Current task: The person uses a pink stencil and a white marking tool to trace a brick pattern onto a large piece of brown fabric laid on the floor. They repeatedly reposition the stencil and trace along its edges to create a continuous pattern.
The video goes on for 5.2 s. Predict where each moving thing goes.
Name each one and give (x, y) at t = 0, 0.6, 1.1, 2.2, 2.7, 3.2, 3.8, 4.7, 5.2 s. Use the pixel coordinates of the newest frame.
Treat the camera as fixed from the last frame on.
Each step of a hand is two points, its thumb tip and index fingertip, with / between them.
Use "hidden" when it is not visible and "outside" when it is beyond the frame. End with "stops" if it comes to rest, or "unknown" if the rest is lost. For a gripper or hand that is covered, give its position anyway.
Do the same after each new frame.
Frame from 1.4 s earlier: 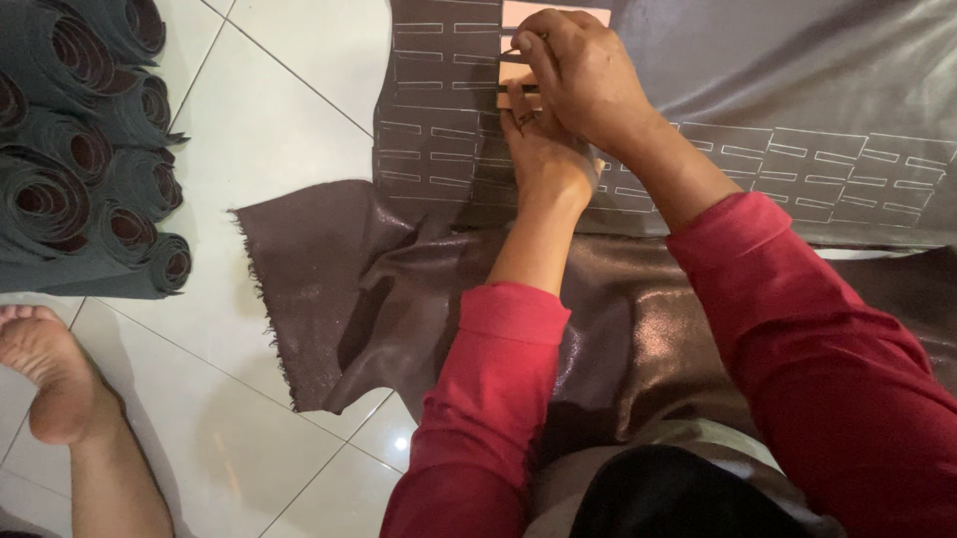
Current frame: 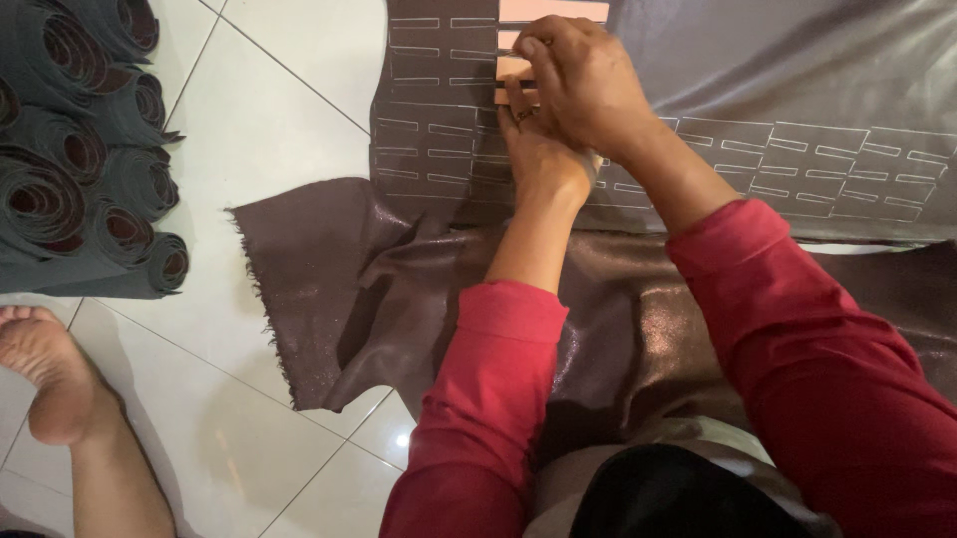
thin marking pen: (510, 54) (588, 74) (590, 72) (547, 80) (542, 89) (511, 86) (568, 84) (612, 83) (577, 87)
left hand: (594, 149)/(568, 75) (569, 140)/(552, 87) (582, 165)/(564, 92) (578, 164)/(564, 99) (575, 172)/(566, 103) (579, 177)/(563, 122) (591, 176)/(564, 98) stops
right hand: (533, 44)/(529, 43) (621, 58)/(615, 64) (617, 54)/(616, 61) (569, 71)/(573, 65) (567, 83)/(568, 78) (533, 81)/(530, 77) (595, 69)/(592, 66) (644, 70)/(640, 72) (602, 77)/(601, 75)

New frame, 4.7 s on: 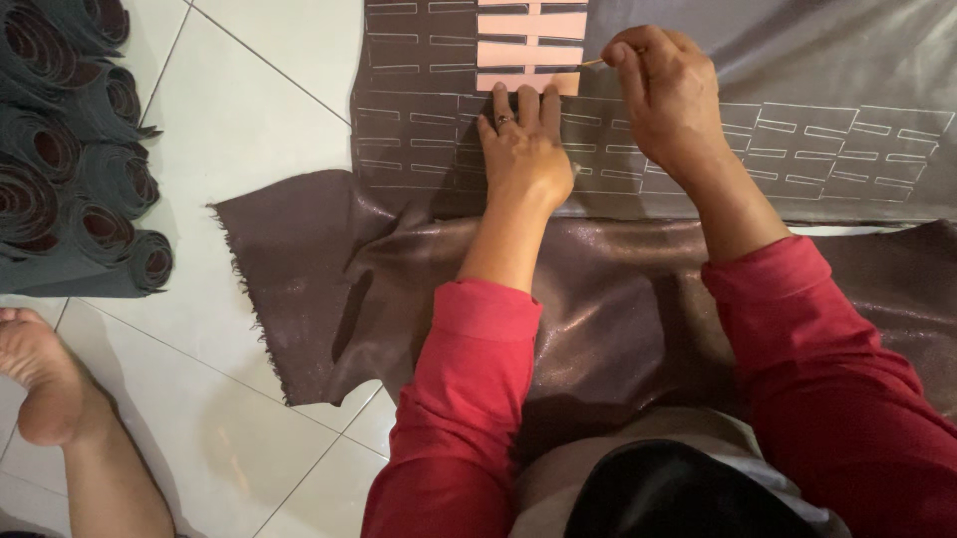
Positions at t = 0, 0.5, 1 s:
thin marking pen: (591, 63) (555, 67) (552, 71)
right hand: (622, 49)/(619, 51) (579, 57)/(579, 55) (572, 64)/(575, 62)

